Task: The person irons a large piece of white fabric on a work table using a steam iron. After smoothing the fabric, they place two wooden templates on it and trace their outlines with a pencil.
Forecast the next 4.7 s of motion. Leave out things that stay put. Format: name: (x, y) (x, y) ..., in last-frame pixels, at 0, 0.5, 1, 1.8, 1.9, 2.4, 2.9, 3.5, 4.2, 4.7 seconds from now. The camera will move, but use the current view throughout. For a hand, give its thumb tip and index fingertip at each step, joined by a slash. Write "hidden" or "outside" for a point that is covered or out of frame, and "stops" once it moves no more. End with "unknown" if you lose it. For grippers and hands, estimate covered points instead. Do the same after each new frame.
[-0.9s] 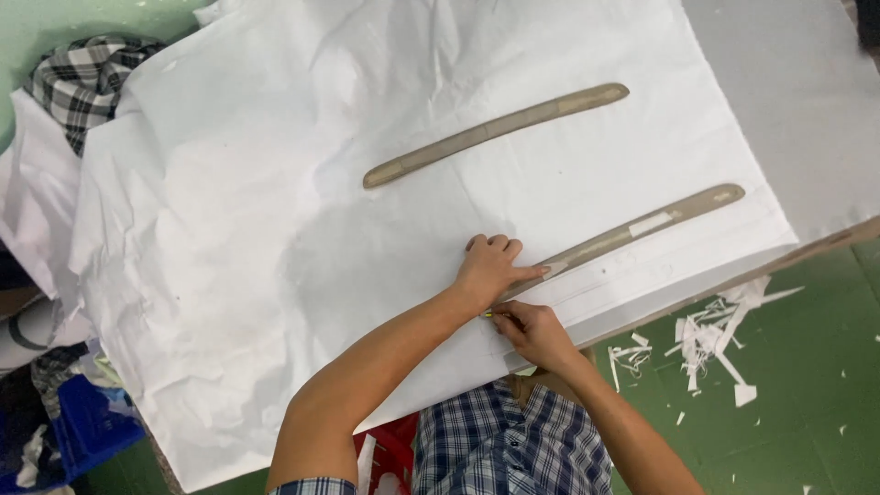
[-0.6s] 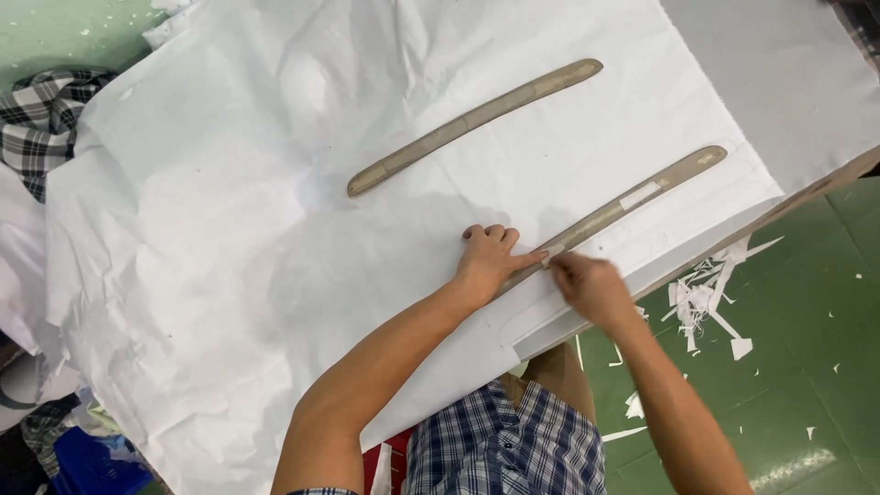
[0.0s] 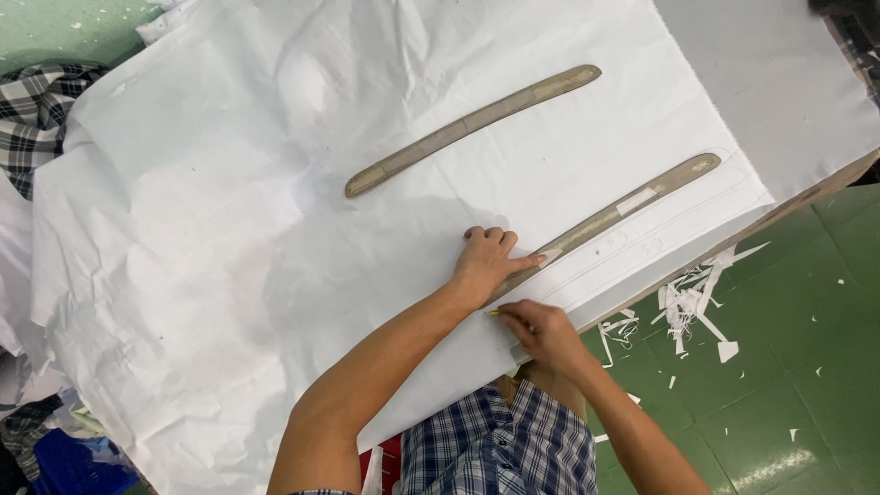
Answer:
wooden template with white tape patches: (600, 223) (605, 217) (586, 228) (568, 241) (571, 235) (595, 220) (597, 193) (590, 199) stops
short yellow pencil: (499, 315) (674, 199) (522, 252) (492, 272) (544, 245) (698, 224) (714, 213) (681, 154) (713, 60) (552, 205)
left hand: (476, 285)/(539, 255) (482, 296)/(535, 256) (565, 288)/(523, 273) (560, 292)/(527, 271) (559, 292)/(530, 270) (643, 248)/(608, 226) (644, 213)/(610, 191) (647, 214)/(602, 194) (672, 201)/(626, 179) (660, 204)/(627, 198)
right hand: (498, 322)/(493, 315) (672, 210)/(668, 201) (523, 248)/(514, 251) (502, 269)/(511, 268) (567, 234)/(568, 239) (713, 218)/(707, 212) (720, 208)/(716, 204) (686, 154)/(688, 147) (725, 65)/(721, 56) (561, 198)/(561, 202)

